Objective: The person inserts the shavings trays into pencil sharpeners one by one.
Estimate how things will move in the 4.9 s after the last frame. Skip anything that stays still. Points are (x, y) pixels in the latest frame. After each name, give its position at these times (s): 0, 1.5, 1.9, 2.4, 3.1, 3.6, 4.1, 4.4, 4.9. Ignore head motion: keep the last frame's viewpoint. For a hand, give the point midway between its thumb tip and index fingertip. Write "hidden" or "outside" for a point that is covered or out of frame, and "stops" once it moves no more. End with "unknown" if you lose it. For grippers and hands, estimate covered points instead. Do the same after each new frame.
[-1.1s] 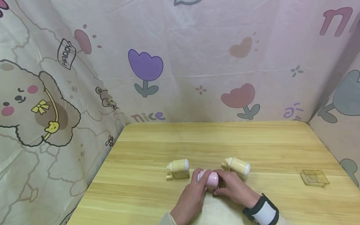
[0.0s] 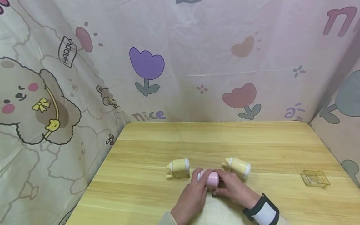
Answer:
pink pencil sharpener: (210, 181) (210, 167) stops
clear yellow shavings tray: (316, 179) (316, 179) (316, 179) (313, 177) (303, 176) (298, 175) (285, 178) (281, 180) (276, 186)
left hand: (207, 181) (211, 184) (210, 186) (210, 187) (211, 188) stops
right hand: (209, 186) (288, 169) (308, 178) (314, 177) (309, 180) (301, 179) (286, 179) (282, 183) (277, 192)

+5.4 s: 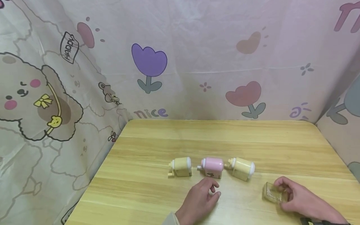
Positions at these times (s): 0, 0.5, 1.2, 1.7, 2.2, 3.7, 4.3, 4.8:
yellow pencil sharpener: (242, 168) (242, 168) (242, 169) (242, 178) (230, 189) stops
clear yellow shavings tray: (274, 194) (273, 195) (272, 195) (272, 194) (271, 194) (264, 192) (260, 192) (254, 193)
left hand: (217, 193) (232, 178) (237, 169) (236, 178) (225, 188) stops
right hand: (277, 199) (276, 201) (274, 200) (273, 199) (272, 199) (264, 197) (261, 196) (255, 196)

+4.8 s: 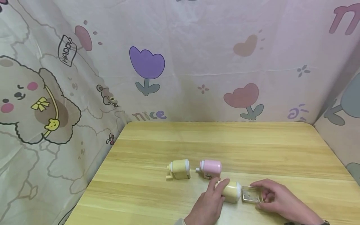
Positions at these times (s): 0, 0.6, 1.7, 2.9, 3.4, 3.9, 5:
clear yellow shavings tray: (252, 195) (244, 197) (242, 197) (242, 197) (240, 198) hidden hidden
right hand: (253, 198) (244, 201) (240, 198) (237, 199) (234, 199) (232, 197) (229, 196)

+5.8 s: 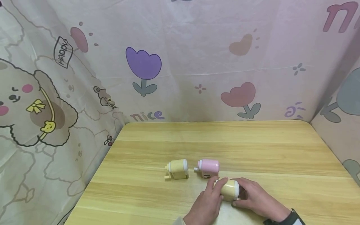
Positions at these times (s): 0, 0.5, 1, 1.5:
yellow pencil sharpener: (227, 189) (227, 189) (231, 186) (238, 175)
left hand: (223, 190) (223, 189) (227, 185) (235, 174)
right hand: (229, 196) (233, 195) (243, 193) (250, 191)

